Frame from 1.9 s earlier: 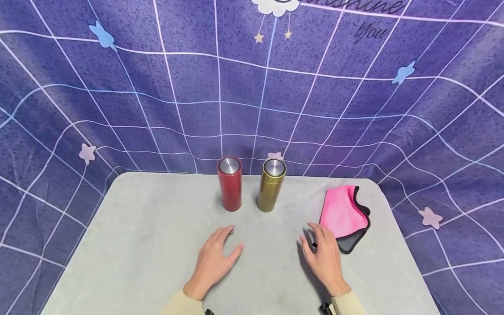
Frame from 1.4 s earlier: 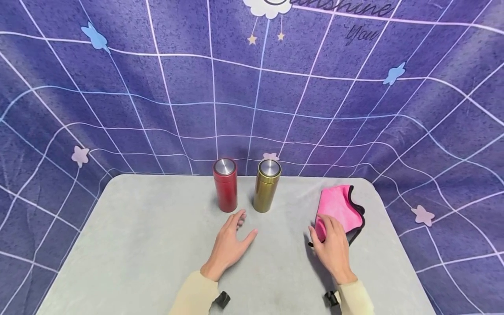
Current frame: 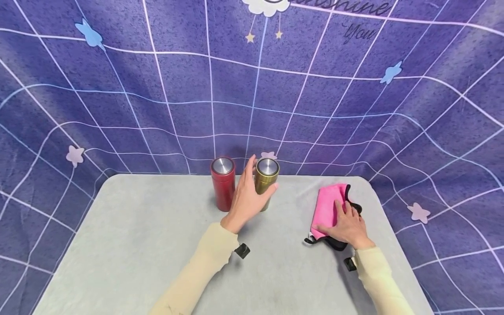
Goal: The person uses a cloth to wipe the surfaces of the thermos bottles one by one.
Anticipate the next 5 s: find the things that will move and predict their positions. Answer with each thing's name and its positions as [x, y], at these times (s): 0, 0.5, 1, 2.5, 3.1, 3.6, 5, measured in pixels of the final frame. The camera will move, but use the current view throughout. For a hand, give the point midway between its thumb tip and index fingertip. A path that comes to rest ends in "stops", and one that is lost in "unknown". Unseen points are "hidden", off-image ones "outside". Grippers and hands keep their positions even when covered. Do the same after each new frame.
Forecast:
pink cloth with black trim: [334, 213] [335, 212] [337, 209] [316, 209] [302, 203] [288, 202] [287, 209]
left hand: [260, 169] [262, 170] [263, 171] [264, 177] [266, 179] [267, 178] [264, 168]
right hand: [321, 214] [319, 213] [322, 211] [315, 198] [298, 193] [282, 194] [281, 204]

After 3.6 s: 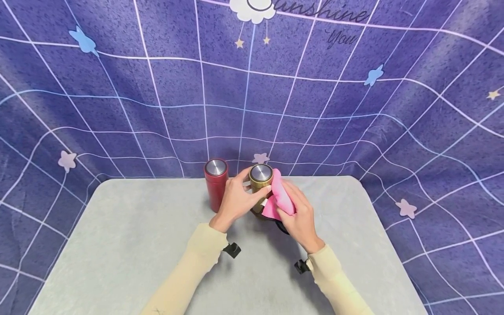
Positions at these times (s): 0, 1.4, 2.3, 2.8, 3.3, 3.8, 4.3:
gold thermos bottle: [260, 189] [261, 186] [262, 186] [263, 186] [263, 191] [265, 197] [266, 203]
left hand: [260, 178] [256, 168] [257, 169] [260, 173] [262, 177] stops
right hand: [274, 193] [274, 203] [273, 200] [274, 192] [275, 195] [277, 204] [276, 206]

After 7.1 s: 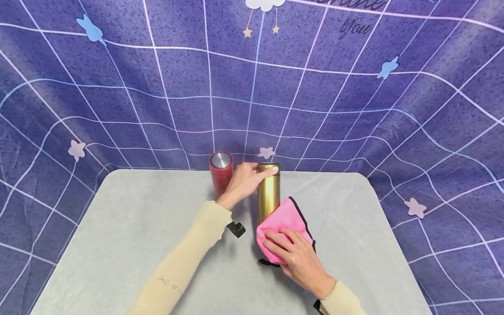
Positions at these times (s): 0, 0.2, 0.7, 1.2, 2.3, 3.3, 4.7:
pink cloth with black trim: [284, 230] [284, 229] [284, 224] [286, 212] [288, 208] [304, 204] [293, 186]
left hand: [266, 173] [266, 174] [270, 176] [272, 179] [274, 180] [270, 186] [272, 190]
right hand: [267, 249] [266, 247] [264, 239] [264, 224] [278, 212] [299, 193] [274, 175]

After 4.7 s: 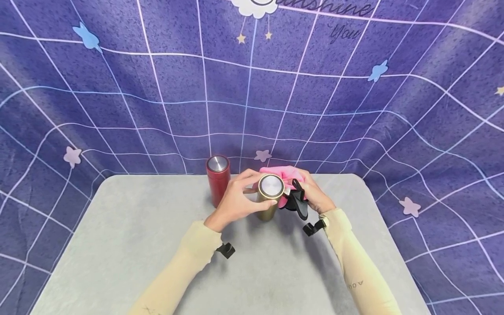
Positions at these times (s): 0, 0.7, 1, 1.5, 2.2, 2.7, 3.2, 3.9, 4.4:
pink cloth with black trim: [289, 187] [290, 194] [291, 194] [292, 200] [290, 207] [291, 207] [292, 200] [291, 191] [290, 194]
right hand: [270, 177] [276, 185] [278, 186] [277, 191] [279, 194] [278, 191] [277, 188] [275, 183] [277, 184]

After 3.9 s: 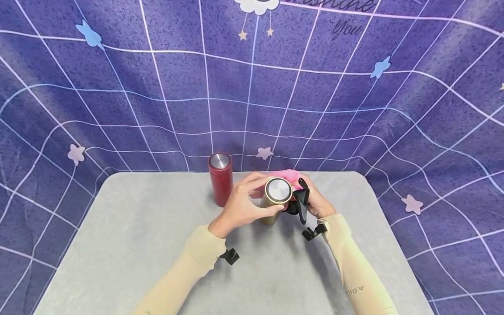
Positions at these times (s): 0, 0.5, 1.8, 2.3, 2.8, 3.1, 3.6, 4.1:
pink cloth with black trim: [292, 189] [292, 192] [307, 210] [290, 212] [286, 208] [281, 204] stops
left hand: [276, 195] [276, 193] [271, 182] [268, 183] [270, 184] [271, 184] [270, 185] [266, 187]
right hand: [277, 181] [278, 182] [301, 200] [286, 208] [266, 210] [256, 209] [250, 207] [250, 211]

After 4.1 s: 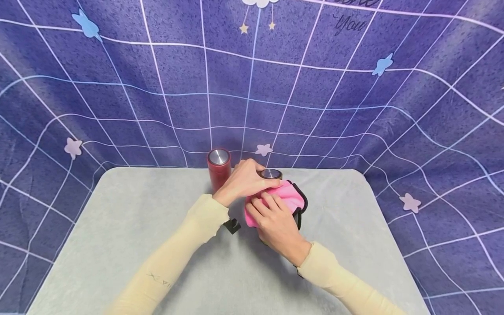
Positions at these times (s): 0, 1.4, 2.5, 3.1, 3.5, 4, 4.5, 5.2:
gold thermos bottle: [271, 201] [269, 200] [269, 197] [269, 196] [269, 195] [269, 195] [270, 192] [272, 189]
pink cloth with black trim: [277, 203] [277, 226] [279, 226] [275, 212] [275, 202] [275, 204] [284, 214] [315, 214]
right hand: [249, 208] [249, 238] [250, 240] [247, 218] [245, 205] [247, 210] [268, 218] [310, 205]

